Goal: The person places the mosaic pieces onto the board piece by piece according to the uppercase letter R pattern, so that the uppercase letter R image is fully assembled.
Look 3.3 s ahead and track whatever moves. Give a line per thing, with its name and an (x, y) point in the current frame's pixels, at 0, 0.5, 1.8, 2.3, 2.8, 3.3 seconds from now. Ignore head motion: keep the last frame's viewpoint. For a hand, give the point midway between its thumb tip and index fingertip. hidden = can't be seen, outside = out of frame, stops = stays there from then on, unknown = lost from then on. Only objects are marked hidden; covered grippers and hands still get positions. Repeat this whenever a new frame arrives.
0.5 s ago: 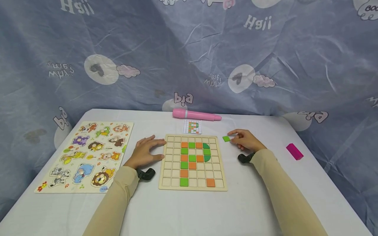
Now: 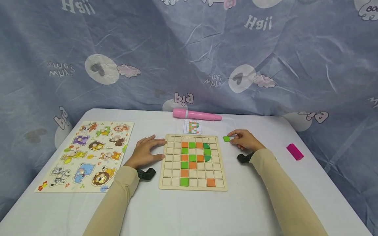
green square mosaic tile: (227, 139) (226, 140) (215, 155) (209, 162) (205, 169) hidden
right hand: (233, 139) (233, 141) (223, 157) (218, 164) (213, 171) unknown

